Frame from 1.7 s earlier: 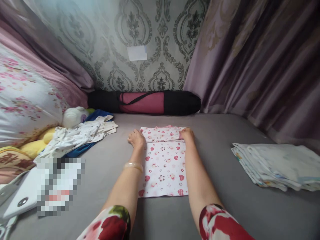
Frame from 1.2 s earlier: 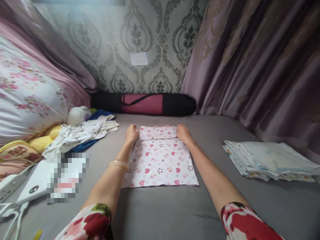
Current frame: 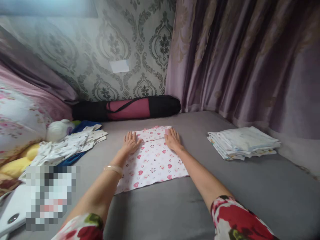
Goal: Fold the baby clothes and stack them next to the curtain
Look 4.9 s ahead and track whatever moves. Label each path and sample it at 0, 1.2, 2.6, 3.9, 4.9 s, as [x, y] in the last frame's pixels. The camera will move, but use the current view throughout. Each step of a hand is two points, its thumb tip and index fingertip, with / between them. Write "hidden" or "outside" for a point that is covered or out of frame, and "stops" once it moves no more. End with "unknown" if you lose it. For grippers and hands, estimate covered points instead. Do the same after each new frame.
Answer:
left hand: [141, 140]/[135, 133] [115, 182]/[117, 179] [116, 183]/[113, 178] [130, 147]/[129, 147] [126, 145]/[128, 144]
right hand: [166, 135]/[169, 130] [181, 159]/[182, 150] [181, 161]/[182, 152] [182, 159]/[181, 152] [167, 130]/[167, 129]

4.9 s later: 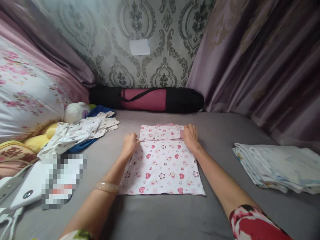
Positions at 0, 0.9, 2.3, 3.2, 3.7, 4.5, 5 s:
left hand: [136, 139]/[138, 137] [153, 133]/[150, 127] [146, 190]/[147, 190] [154, 190]/[155, 178] [172, 189]/[180, 183] [176, 176]/[177, 178] [167, 190]/[173, 182]
right hand: [183, 129]/[183, 129] [177, 133]/[180, 127] [201, 194]/[193, 193] [203, 197]/[194, 193] [199, 180]/[192, 178] [189, 194]/[186, 171] [201, 185]/[187, 180]

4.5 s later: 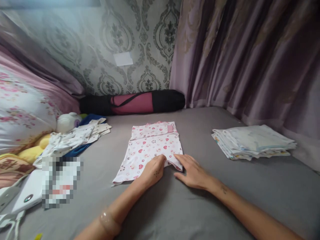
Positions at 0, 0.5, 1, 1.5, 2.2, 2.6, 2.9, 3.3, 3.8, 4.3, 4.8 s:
white baby shirt with pink heart print: [153, 148] [152, 150] [153, 150] [152, 150] [153, 146] [154, 140] stops
left hand: [164, 162]/[166, 164] [157, 174]/[162, 167] [115, 177]/[127, 168] [108, 175]/[122, 165] [122, 149]/[124, 150] [128, 135]/[130, 134] [132, 131]/[131, 136] [131, 131]/[130, 137] [130, 131]/[127, 131] [151, 140]/[150, 133] [152, 138]/[150, 132]
right hand: [175, 174]/[171, 156] [185, 166]/[174, 164] [190, 164]/[175, 163] [196, 161]/[177, 161] [181, 139]/[179, 142] [175, 127]/[176, 128] [176, 129]/[177, 131] [176, 129]/[177, 132] [175, 127]/[177, 129] [153, 140]/[152, 133] [155, 138]/[155, 131]

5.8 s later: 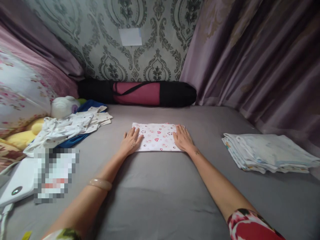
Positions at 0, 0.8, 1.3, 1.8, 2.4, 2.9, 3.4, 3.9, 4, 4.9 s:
left hand: [142, 136]/[139, 129] [133, 132]/[135, 130] [131, 131]/[134, 130] [129, 131]/[132, 130] [129, 131]/[133, 130] [124, 129]/[130, 129] [123, 129]/[129, 129] [123, 129]/[129, 128] [125, 129]/[131, 128] [142, 138]/[143, 131]
right hand: [174, 133]/[178, 126] [173, 133]/[177, 127] [167, 134]/[168, 127] [152, 131]/[154, 124] [145, 131]/[148, 123] [143, 132]/[145, 124] [130, 131]/[134, 124] [128, 140]/[132, 131] [128, 139]/[132, 131] [152, 134]/[155, 126]

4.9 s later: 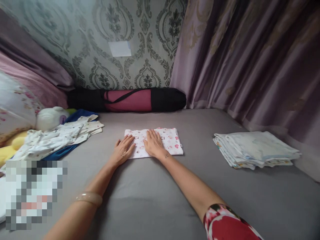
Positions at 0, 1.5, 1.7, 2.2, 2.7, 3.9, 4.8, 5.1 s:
white baby shirt with pink heart print: [151, 143] [153, 141] [152, 142] [153, 142] [152, 142] [155, 159] [155, 157] [155, 156]
left hand: [134, 144]/[135, 137] [149, 138]/[151, 132] [145, 137]/[146, 130] [140, 133]/[140, 133] [136, 137]/[136, 135] [135, 159]/[140, 152] [144, 150]/[142, 142] [143, 151]/[140, 143]
right hand: [144, 139]/[148, 131] [152, 137]/[153, 130] [159, 135]/[161, 128] [166, 131]/[165, 130] [167, 132]/[166, 131] [176, 159]/[167, 153] [168, 146]/[170, 138] [171, 147]/[175, 139]

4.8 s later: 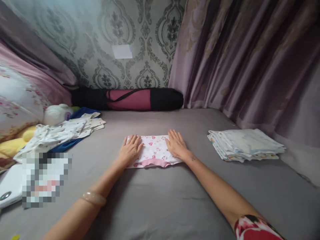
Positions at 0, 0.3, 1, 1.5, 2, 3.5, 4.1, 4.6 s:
left hand: [143, 145]/[142, 138] [142, 145]/[139, 138] [154, 160]/[151, 145] [140, 152]/[138, 144] [133, 148]/[134, 144] [115, 143]/[122, 142] [133, 150]/[134, 142] [134, 151]/[136, 145]
right hand: [165, 141]/[168, 134] [168, 142]/[172, 136] [154, 153]/[156, 143] [168, 143]/[172, 136] [154, 146]/[158, 138] [122, 147]/[127, 138] [152, 142]/[154, 134] [168, 141]/[167, 136]

